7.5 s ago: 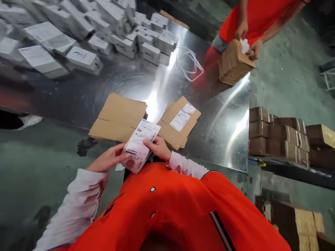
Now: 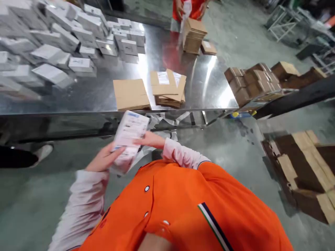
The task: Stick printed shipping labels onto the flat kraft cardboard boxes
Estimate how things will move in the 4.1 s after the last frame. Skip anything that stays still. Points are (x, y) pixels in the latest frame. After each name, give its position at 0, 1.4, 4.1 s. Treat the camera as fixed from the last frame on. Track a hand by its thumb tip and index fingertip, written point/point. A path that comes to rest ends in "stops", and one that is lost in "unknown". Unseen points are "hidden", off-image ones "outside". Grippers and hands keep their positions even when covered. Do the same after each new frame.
strip of printed shipping labels: (129, 138) (130, 99) (149, 91)
left hand: (125, 149)/(126, 145) (131, 98)/(133, 103) (150, 90)/(149, 96)
right hand: (132, 137)/(133, 133) (125, 81)/(127, 82) (149, 89)/(149, 91)

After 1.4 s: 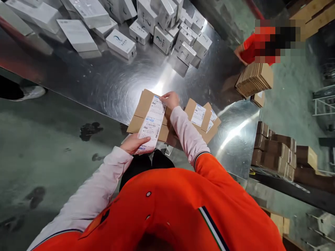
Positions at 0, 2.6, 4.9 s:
strip of printed shipping labels: (151, 127) (179, 138) (142, 104)
flat kraft cardboard box: hidden (163, 115) (208, 116)
left hand: (153, 138)/(153, 135) (181, 144)/(174, 141) (142, 114)/(139, 113)
right hand: (160, 98)/(162, 99) (180, 135)/(178, 134) (217, 125)/(216, 124)

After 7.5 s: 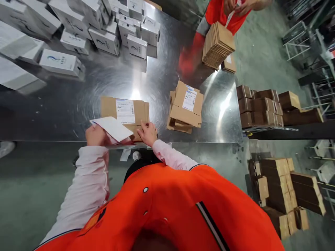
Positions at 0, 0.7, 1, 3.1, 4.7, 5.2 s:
strip of printed shipping labels: (114, 131) (124, 142) (129, 148) (121, 125) (113, 147) (97, 113)
flat kraft cardboard box: (125, 119) (188, 105) (188, 105) hidden hidden hidden
flat kraft cardboard box: hidden (129, 121) (129, 121) (188, 104) stops
flat kraft cardboard box: hidden hidden hidden (136, 123) (136, 123) (132, 115)
right hand: (137, 131)/(141, 122) (151, 133)/(156, 117) unknown

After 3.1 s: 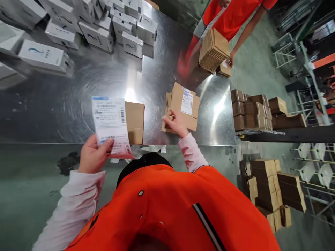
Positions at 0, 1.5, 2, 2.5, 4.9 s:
strip of printed shipping labels: (111, 128) (103, 151) (85, 114) (113, 130) hidden
flat kraft cardboard box: (131, 123) (131, 123) (125, 116) (184, 110) (184, 110)
flat kraft cardboard box: hidden hidden hidden (131, 122) (133, 108)
left hand: (117, 139)/(112, 135) (106, 162)/(105, 163) (92, 120)/(95, 124) (117, 144)/(111, 136) unknown
right hand: (162, 120)/(168, 112) (107, 125)/(106, 113) (139, 124)/(146, 116) (148, 129)/(151, 120) (155, 107)/(155, 103)

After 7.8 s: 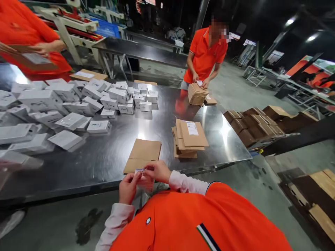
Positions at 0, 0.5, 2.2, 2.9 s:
strip of printed shipping labels: (143, 179) (140, 177) (119, 159) (147, 170)
flat kraft cardboard box: (143, 155) (143, 155) (174, 129) (188, 131)
left hand: (140, 172)/(139, 178) (142, 183)/(143, 182) (122, 157)/(123, 159) (145, 162)/(144, 165)
right hand: (142, 173)/(141, 171) (144, 147)/(147, 147) (189, 132)/(187, 131) (148, 169)/(147, 164)

